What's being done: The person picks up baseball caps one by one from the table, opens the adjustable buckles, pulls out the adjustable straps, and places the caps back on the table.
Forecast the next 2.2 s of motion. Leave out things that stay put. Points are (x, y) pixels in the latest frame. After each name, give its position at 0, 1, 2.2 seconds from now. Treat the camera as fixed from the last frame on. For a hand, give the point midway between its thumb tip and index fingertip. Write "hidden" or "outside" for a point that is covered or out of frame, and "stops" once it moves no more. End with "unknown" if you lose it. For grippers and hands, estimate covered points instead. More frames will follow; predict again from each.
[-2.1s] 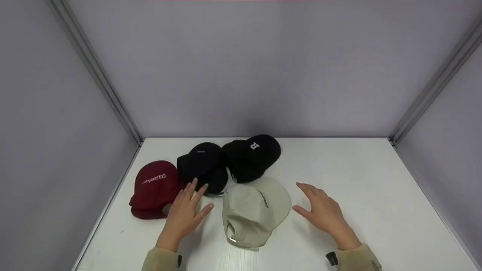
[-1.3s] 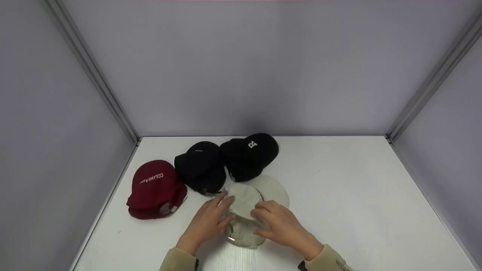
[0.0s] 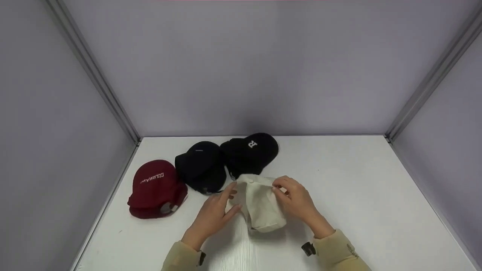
cream baseball cap: (259, 202) (267, 185) (268, 185)
left hand: (238, 194) (241, 190) (243, 182)
right hand: (271, 188) (283, 172) (287, 172)

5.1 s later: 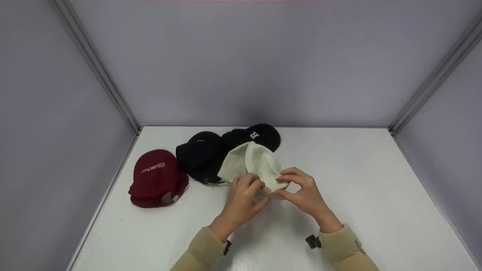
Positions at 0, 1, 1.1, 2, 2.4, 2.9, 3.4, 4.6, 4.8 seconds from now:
left hand: (266, 192) (256, 188) (256, 188) (260, 187) (261, 187) (259, 188) (258, 192) (252, 186) (251, 187)
right hand: (275, 187) (274, 183) (272, 185) (268, 191) (272, 190) (274, 191) (276, 195) (286, 188) (285, 187)

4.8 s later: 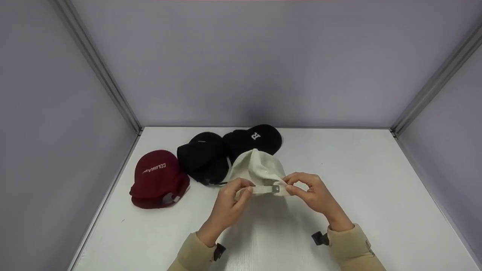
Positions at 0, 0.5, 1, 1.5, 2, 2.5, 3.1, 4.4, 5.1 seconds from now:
cream baseball cap: (258, 171) (257, 170) (254, 169) (253, 169) (252, 168) (251, 168) (247, 171) (245, 174) (245, 175)
left hand: (252, 189) (259, 191) (268, 191) (269, 190) (268, 187) (266, 184) (266, 186) (260, 186) (253, 189)
right hand: (287, 189) (287, 186) (283, 187) (282, 188) (278, 187) (273, 187) (272, 186) (273, 179) (274, 178)

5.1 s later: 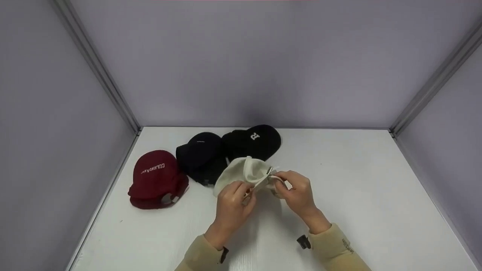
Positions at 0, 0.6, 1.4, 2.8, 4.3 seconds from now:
cream baseball cap: (245, 175) (247, 174) (271, 169) (268, 193) (282, 196)
right hand: (274, 178) (277, 178) (304, 167) (293, 189) (300, 192)

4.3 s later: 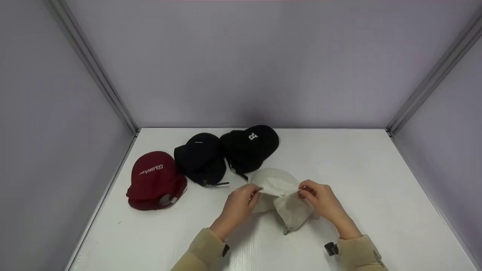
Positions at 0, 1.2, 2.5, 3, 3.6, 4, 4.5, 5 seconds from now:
cream baseball cap: (280, 196) (300, 179) (318, 162) (324, 155) stops
left hand: (260, 192) (286, 179) (307, 176) (315, 181) (302, 182) (285, 178) (260, 171) (237, 162)
right hand: (298, 192) (318, 176) (322, 165) (329, 157) (322, 152) (299, 159) (274, 173) (256, 178)

